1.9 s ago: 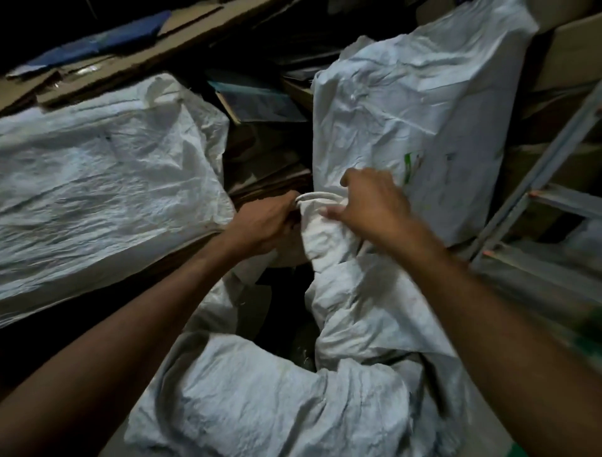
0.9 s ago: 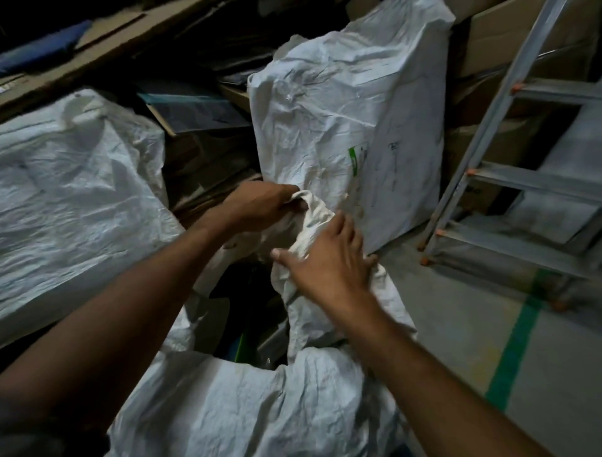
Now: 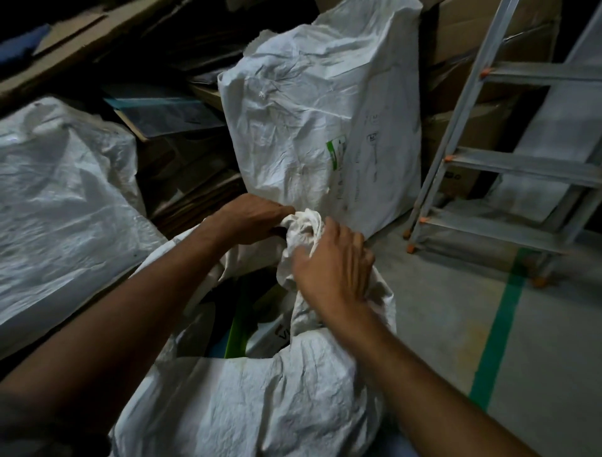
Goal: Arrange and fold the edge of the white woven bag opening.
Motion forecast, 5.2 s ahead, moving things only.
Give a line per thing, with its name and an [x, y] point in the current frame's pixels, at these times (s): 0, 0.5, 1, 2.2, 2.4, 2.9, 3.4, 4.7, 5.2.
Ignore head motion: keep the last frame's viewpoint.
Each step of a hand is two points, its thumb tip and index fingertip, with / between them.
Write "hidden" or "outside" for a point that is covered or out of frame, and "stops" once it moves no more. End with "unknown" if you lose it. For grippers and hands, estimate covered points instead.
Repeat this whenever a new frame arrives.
white woven sack with rolled rim: [263, 363] [261, 357] [265, 357] [264, 398] [255, 415] [250, 418] [259, 444] [253, 445] [244, 448]
left hand: [288, 235]/[288, 220] [283, 261]/[320, 194] [291, 226]/[297, 206] [330, 374]/[315, 354] outside/[299, 362] [248, 417]/[249, 406] outside/[244, 396] outside/[212, 437] outside
right hand: [295, 247]/[328, 219] [336, 245]/[332, 244] [306, 273]/[329, 258] [359, 367]/[316, 337] [328, 334]/[323, 314] [327, 400]/[291, 342] [332, 364]/[334, 368] [310, 421]/[307, 424] outside/[221, 437]

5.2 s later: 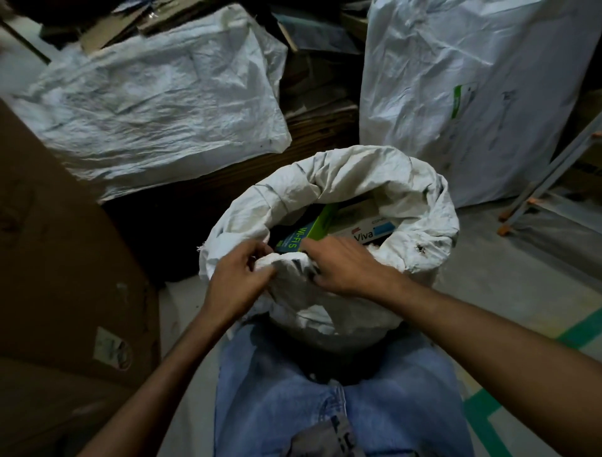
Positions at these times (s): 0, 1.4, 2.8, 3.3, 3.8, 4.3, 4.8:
white woven sack with rolled rim: [325, 259] [316, 254] [316, 244] [331, 241] [314, 235] [325, 239] [341, 235]
left hand: [268, 265]/[269, 257] [256, 208]/[206, 186] [251, 175]/[251, 177] [289, 165]/[285, 147] [290, 151]/[281, 149] [327, 158]/[326, 151] [344, 152]/[353, 119]
right hand: [310, 273]/[309, 253] [262, 176]/[256, 178] [303, 160]/[305, 143] [310, 156]/[320, 130] [339, 147]/[344, 148] [343, 175]/[367, 140] [395, 162]/[392, 160]

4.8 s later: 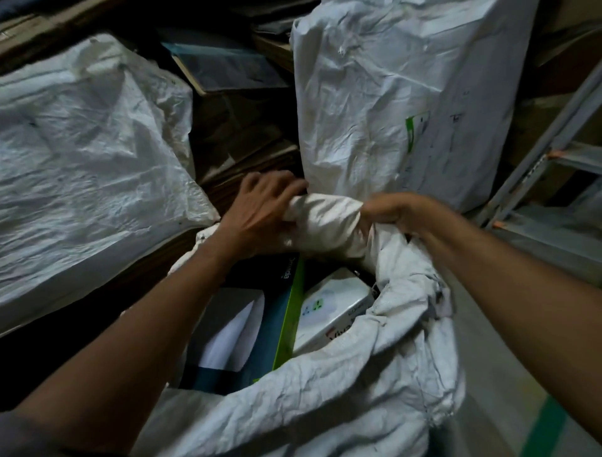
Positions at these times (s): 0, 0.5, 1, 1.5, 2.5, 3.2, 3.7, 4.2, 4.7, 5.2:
white woven sack with rolled rim: [315, 358] [296, 357] [310, 359] [327, 383] outside [305, 454] [304, 442] [292, 417] [290, 390] [293, 388]
left hand: [295, 230]/[299, 185] [322, 221]/[311, 216] [342, 256]/[387, 229] [341, 246]/[364, 205] outside [136, 456]/[157, 436] [166, 382]/[133, 386] [87, 424]/[131, 393] [161, 355]/[112, 333] [148, 357]/[142, 359]
right hand: [365, 239]/[361, 235] [357, 283]/[385, 231] [412, 282]/[411, 274] [396, 405]/[349, 327] [332, 455]/[317, 445] outside/[234, 454] outside [155, 346]/[128, 322] [175, 303]/[154, 288] [181, 312]/[172, 290]

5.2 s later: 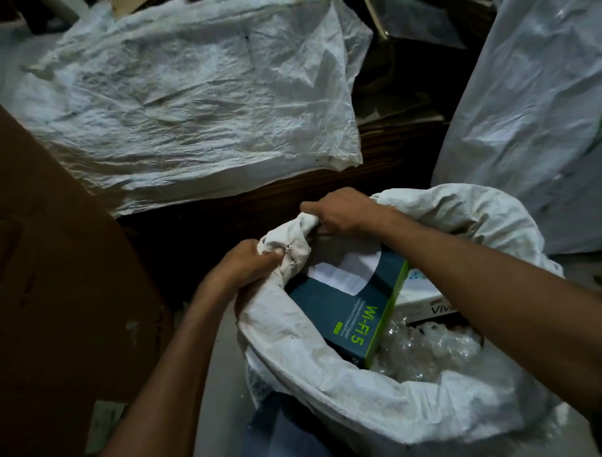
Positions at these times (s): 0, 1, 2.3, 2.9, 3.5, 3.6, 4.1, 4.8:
white woven sack with rolled rim: [400, 330] [407, 317] [408, 341] [416, 429] outside [422, 444] [417, 443] [408, 437]
left hand: [292, 253]/[278, 256] [361, 224]/[340, 177] [474, 435]/[447, 381] [365, 412]/[408, 365] outside/[391, 418] outside/[374, 376] [294, 388]/[320, 361] [306, 342]/[280, 338]
right hand: [315, 231]/[310, 211] [378, 189]/[384, 181] [529, 424]/[468, 348] [554, 425]/[566, 416] outside/[463, 422] outside/[426, 407] outside/[421, 415] outside

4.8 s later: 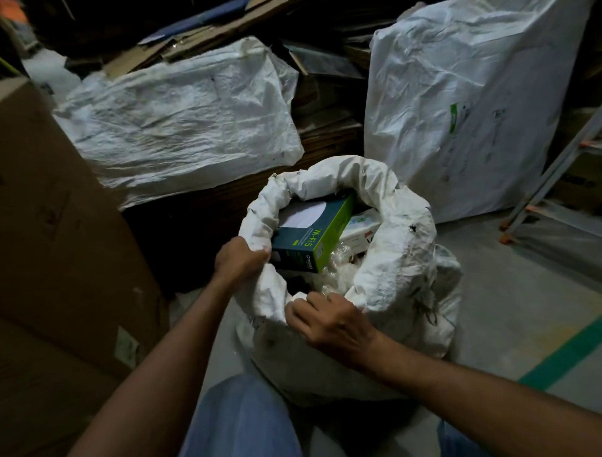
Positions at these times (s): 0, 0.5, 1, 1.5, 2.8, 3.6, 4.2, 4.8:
left hand: [273, 247]/[256, 255] [233, 236]/[236, 247] [405, 314]/[386, 281] [366, 291]/[382, 255] [423, 309]/[405, 282] [432, 282]/[411, 286] [429, 280]/[408, 271] [371, 214]/[393, 195]
right hand: [304, 304]/[299, 310] [351, 247]/[353, 238] [418, 244]/[396, 238] [433, 271]/[407, 234] [443, 264]/[434, 264] [429, 235]/[423, 223] [433, 234]/[429, 212] [412, 223]/[413, 198]

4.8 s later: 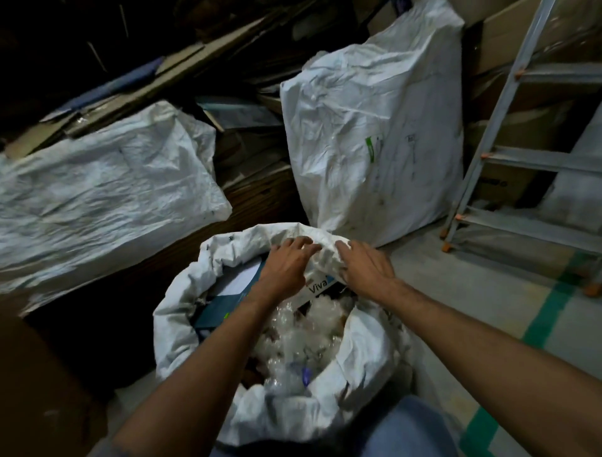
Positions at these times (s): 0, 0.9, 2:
white woven sack with rolled rim: [282, 339] [289, 308] [285, 323]
left hand: [301, 268]/[319, 244] [326, 231]/[333, 221] [299, 229]/[301, 216]
right hand: [344, 268]/[339, 241] [347, 244]/[348, 239] [348, 256]/[346, 227]

